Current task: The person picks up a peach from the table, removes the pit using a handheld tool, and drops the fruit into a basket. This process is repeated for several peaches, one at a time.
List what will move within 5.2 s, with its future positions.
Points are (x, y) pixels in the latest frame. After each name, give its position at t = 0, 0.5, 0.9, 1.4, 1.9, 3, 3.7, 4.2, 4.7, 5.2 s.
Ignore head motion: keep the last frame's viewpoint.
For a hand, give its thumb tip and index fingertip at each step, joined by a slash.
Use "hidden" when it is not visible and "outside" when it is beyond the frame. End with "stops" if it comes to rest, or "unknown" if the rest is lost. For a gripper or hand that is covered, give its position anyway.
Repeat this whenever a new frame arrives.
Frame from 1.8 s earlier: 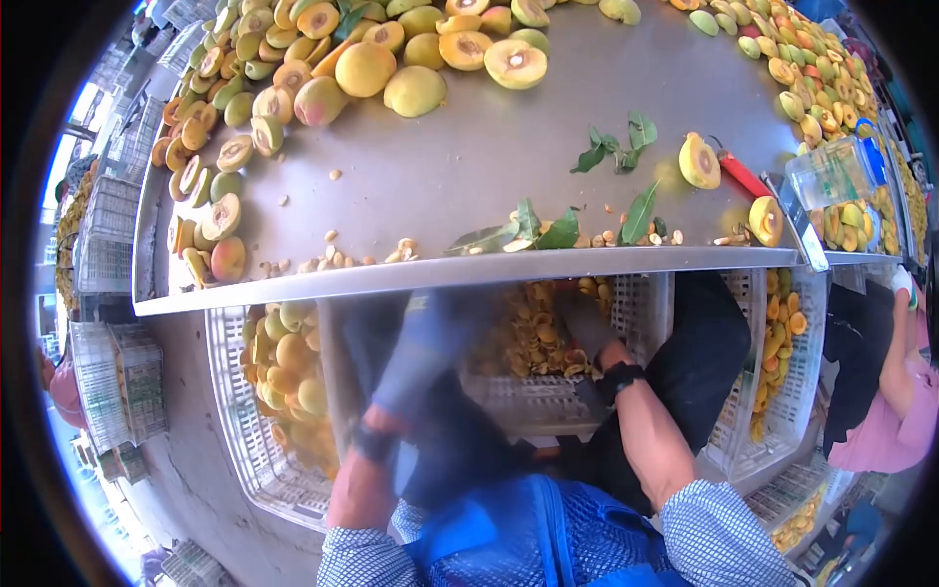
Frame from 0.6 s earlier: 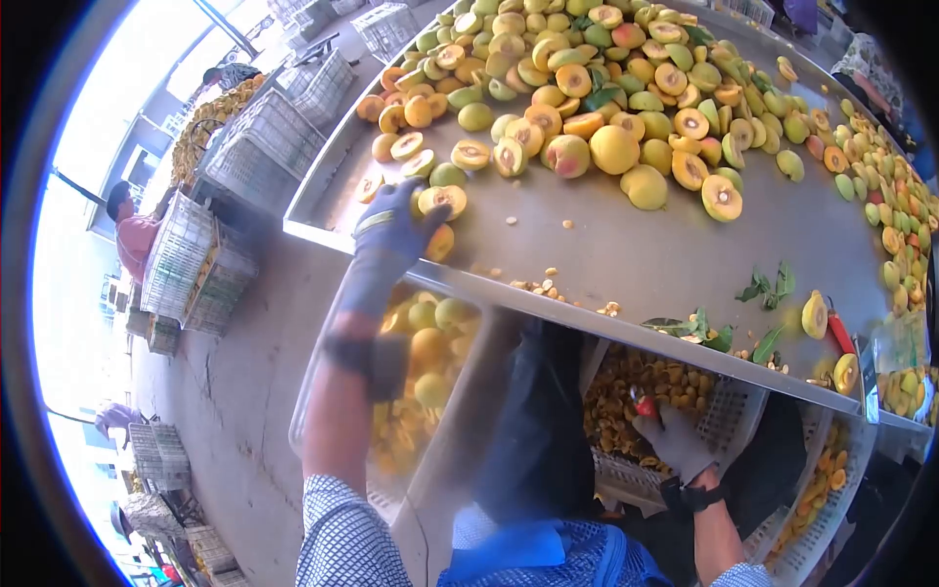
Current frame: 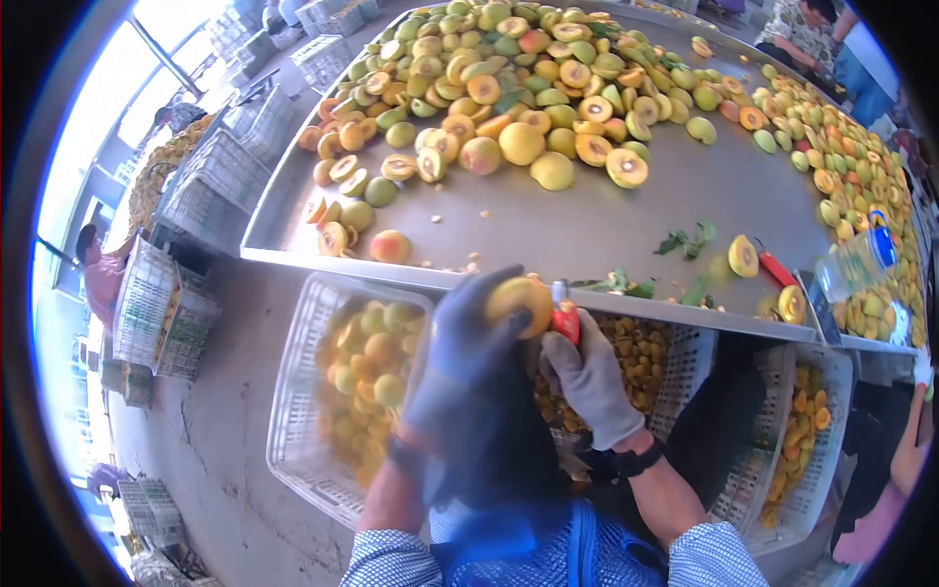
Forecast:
red-handled pitting tool: (565, 318) (578, 365) (574, 374) (570, 387) (570, 394) (612, 385) (589, 383) (571, 365) (566, 382) (571, 385)
yellow peach half: (519, 305) (560, 342) (560, 348) (565, 359) (568, 368) (504, 361) hidden hidden hidden hidden
red-blushed peach half: (389, 248) (389, 248) (389, 248) (389, 248) (389, 248) (389, 248) (412, 254) (548, 339) (556, 349) (558, 351)
left hand: (526, 315)/(513, 271) (543, 326)/(562, 315) (562, 328)/(573, 326) (575, 342)/(582, 354) (584, 350)/(587, 354) (483, 329)/(515, 336) (401, 232)/(414, 222) (536, 318)/(555, 310) (588, 342)/(583, 342) (597, 350)/(593, 349)
right hand: (550, 334)/(549, 321) (566, 380)/(579, 374) (564, 386)/(568, 379) (564, 394)/(552, 397) (569, 397)/(559, 430) (601, 406)/(599, 417) (581, 394)/(577, 410) (560, 378)/(565, 370) (555, 396)/(551, 399) (577, 388)/(565, 427)

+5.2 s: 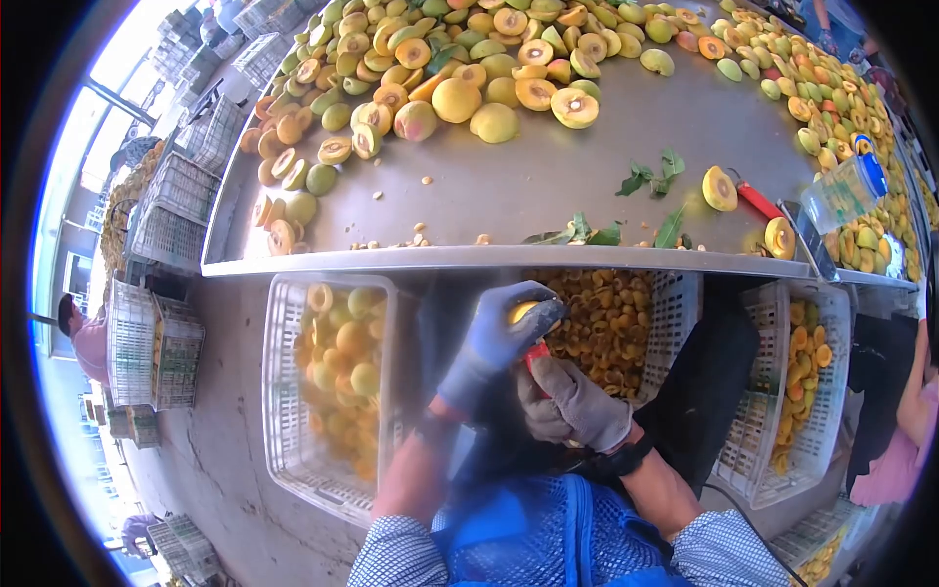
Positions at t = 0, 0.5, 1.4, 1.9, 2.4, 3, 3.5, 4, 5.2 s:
red-handled pitting tool: (536, 354) (545, 368) (547, 343) (510, 327) (520, 340) (519, 356) (541, 381) (576, 338) (539, 330)
red-blushed peach half: (527, 314) (550, 327) (354, 342) stops
orange-yellow peach half: (280, 236) (280, 236) (300, 229) (488, 294) (509, 304) (518, 322) (534, 334) hidden hidden
yellow-green peach half: (301, 208) (301, 208) (301, 208) (301, 208) (301, 208) (301, 208) (301, 208) (301, 208) (520, 308)
left hand: (559, 310)/(558, 309) (517, 284)/(571, 316) (302, 224)/(279, 209) (467, 276)/(483, 256) (503, 283)/(512, 273) (527, 298)/(538, 301) (499, 283)/(561, 317) (293, 231)/(283, 236) (478, 264)/(530, 281)
right hand: (542, 356)/(535, 400) (557, 364)/(543, 404) (538, 354)/(538, 375) (494, 345)/(507, 335) (502, 353)/(503, 354) (516, 354)/(513, 389) (553, 379)/(546, 394) (574, 339)/(565, 370) (527, 347)/(549, 335)

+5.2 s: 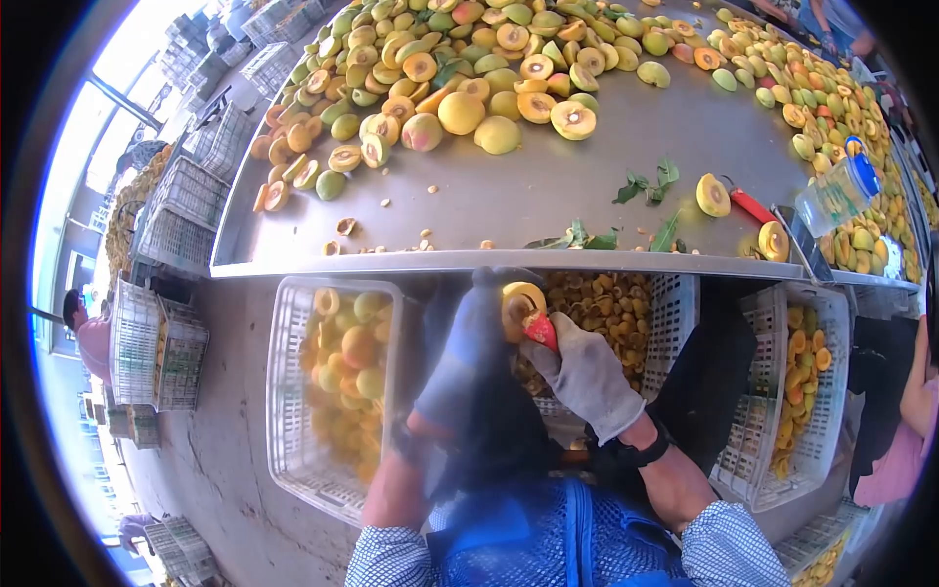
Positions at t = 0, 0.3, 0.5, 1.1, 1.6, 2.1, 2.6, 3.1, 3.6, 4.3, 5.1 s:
red-handled pitting tool: (538, 329) (539, 335) (537, 340) (544, 344) (538, 356) (532, 362) (543, 366) (555, 379) (611, 341) (578, 346) (537, 342)
yellow-green peach half: (521, 308) (524, 312) (527, 316) (536, 315) (542, 326) (544, 341) (554, 341) (558, 347) (392, 350) hidden hidden
green peach half: (330, 185) (330, 185) (330, 185) (330, 185) (330, 185) (330, 185) (330, 185) (330, 185) (330, 185) (330, 182) (523, 315)
left hand: (481, 265)/(530, 283) (495, 259)/(531, 293) (516, 263)/(527, 287) (518, 290)/(540, 291) (550, 307)/(560, 325) (557, 312)/(562, 334) (540, 302)/(575, 333) (544, 290)/(586, 342) (390, 330)/(391, 335) (342, 184)/(329, 177) (517, 302)/(531, 287)
right hand: (527, 344)/(548, 334) (533, 351)/(553, 340) (529, 356)/(544, 343) (534, 360)/(532, 338) (531, 370)/(522, 390) (534, 373)/(532, 410) (548, 371)/(544, 407) (556, 384)/(550, 416) (619, 338)/(601, 361) (563, 361)/(570, 377) (526, 359)/(528, 351)

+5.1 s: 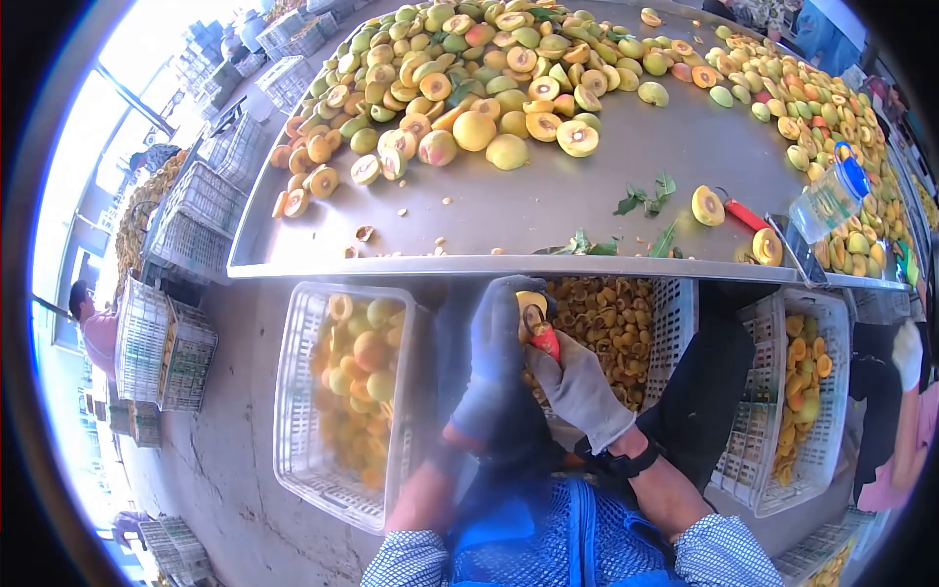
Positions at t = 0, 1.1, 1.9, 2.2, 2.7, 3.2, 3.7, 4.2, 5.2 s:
red-handled pitting tool: (543, 338) (541, 359) (584, 375) (572, 348) (578, 347) (558, 314) (568, 318) (556, 345) (546, 354)
green peach half: (530, 310) (542, 333) (493, 326) hidden hidden hidden hidden hidden hidden
pink-blushed peach half: (436, 148) (436, 148) (436, 148) (436, 148) (422, 157) (537, 285) (549, 294) (550, 308) (529, 318)
left hand: (525, 298)/(537, 286) (559, 315)/(564, 328) (475, 304)/(504, 308) (397, 202)/(384, 187) (427, 155)/(424, 136) (502, 260)/(540, 253) (529, 269)/(554, 269) (565, 289)/(562, 294) (559, 309)/(554, 316)
right hand: (532, 352)/(534, 347) (545, 363)/(535, 402) (597, 376)/(579, 411) (568, 370)/(563, 384) (568, 360)/(566, 376) (544, 328)/(551, 316) (557, 327)/(561, 318) (542, 355)/(543, 373) (531, 374)/(526, 383)

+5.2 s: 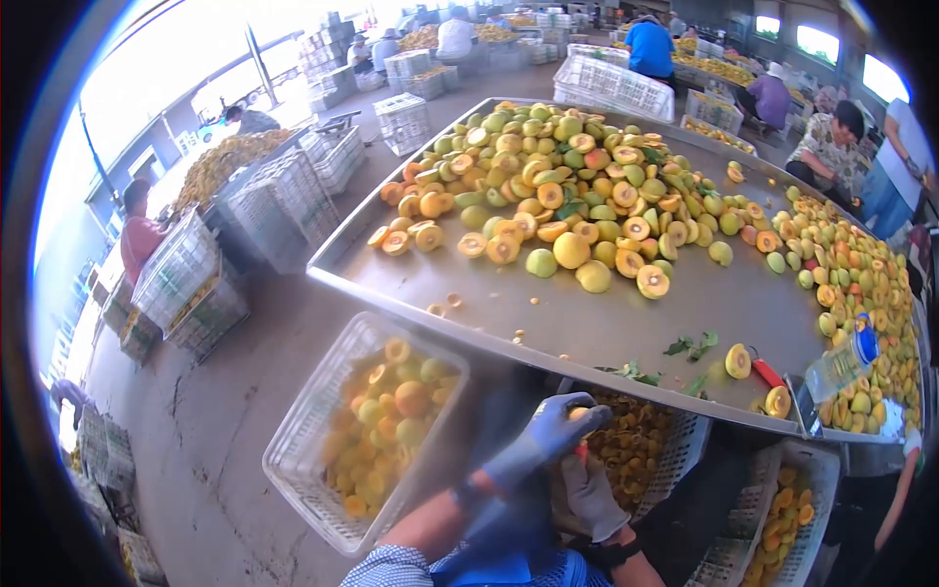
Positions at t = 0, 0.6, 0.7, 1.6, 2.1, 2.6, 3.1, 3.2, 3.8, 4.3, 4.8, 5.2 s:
red-handled pitting tool: (581, 449) (577, 468) (583, 471) (604, 461) (604, 414) (602, 426) (596, 435) (593, 439) (594, 439) (590, 451) (635, 451) (598, 459)
pink-blushed peach half: (580, 417) (594, 442) (597, 447) hidden hidden hidden hidden hidden hidden hidden hidden hidden
pale green peach half: (541, 263) (541, 263) (541, 263) (549, 255) (588, 379) (606, 399) (603, 408) (602, 411) (604, 417) (609, 421) (463, 383) hidden
large yellow peach half: (571, 249) (571, 249) (571, 249) (571, 249) (571, 249) (571, 249) (571, 249) (571, 249) (571, 249) (571, 249) (571, 249) (539, 259)
left hand: (607, 416)/(598, 421) (612, 432)/(616, 447) (611, 433)/(619, 450) (558, 272)/(550, 244) (592, 362)/(599, 358) (609, 376)/(615, 384) (609, 389)/(617, 397) (606, 388)/(615, 396) (619, 403)/(622, 410) (619, 406)/(630, 421) (493, 383)/(488, 369) (548, 269)/(530, 243)
right hand: (565, 462)/(554, 468) (572, 489)/(557, 507) (589, 476)/(573, 506) (594, 467)/(586, 485) (594, 424)/(597, 423) (592, 431)/(593, 428) (583, 438)/(575, 443) (580, 441)/(572, 447) (587, 440)/(575, 460) (606, 445)/(590, 467) (631, 454)/(611, 474) (592, 461)/(581, 481)

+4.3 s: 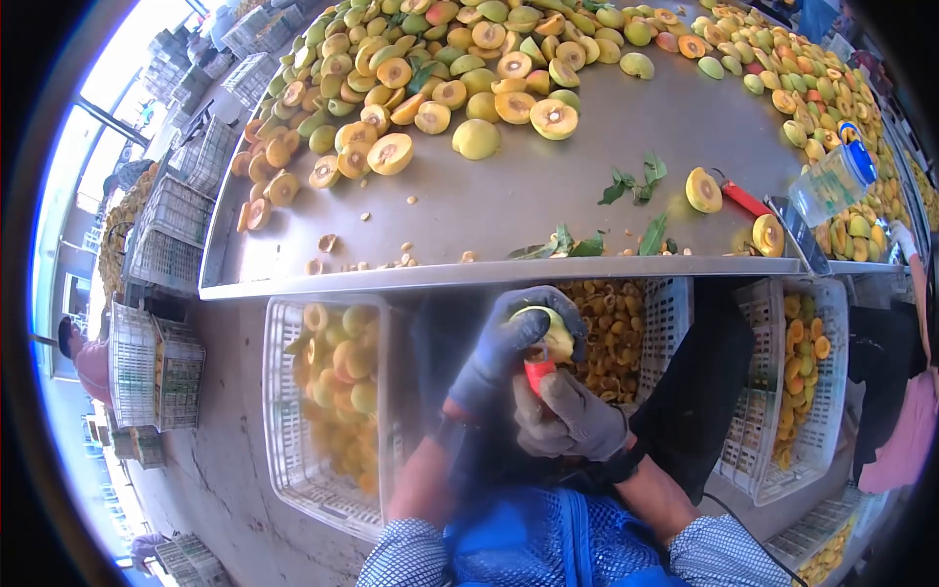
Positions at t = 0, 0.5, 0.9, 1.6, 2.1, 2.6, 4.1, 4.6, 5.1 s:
red-handled pitting tool: (538, 373) (602, 345) (561, 363) (533, 329) (548, 336) (550, 344) (557, 362) (574, 369) (565, 364)
pale green peach half: (544, 332) (347, 348) hidden hidden hidden hidden hidden hidden hidden
large yellow peach half: (390, 154) (390, 154) (398, 148) (475, 266) (512, 306) (528, 311) (546, 322) (561, 333) (547, 324)
left hand: (544, 317)/(575, 320) (378, 339)/(369, 321) (413, 156)/(383, 137) (467, 249)/(470, 213) (490, 275)/(507, 258) (510, 295)/(515, 269) (561, 316)/(568, 297) (588, 325)/(587, 302) (583, 334)/(584, 312)
right hand: (557, 357)/(544, 394) (597, 352)/(582, 380) (554, 370)/(551, 395) (519, 347)/(520, 350) (531, 349)/(533, 350) (535, 352)/(535, 349) (536, 372)/(524, 391) (535, 410)/(540, 406) (570, 365)/(554, 399)

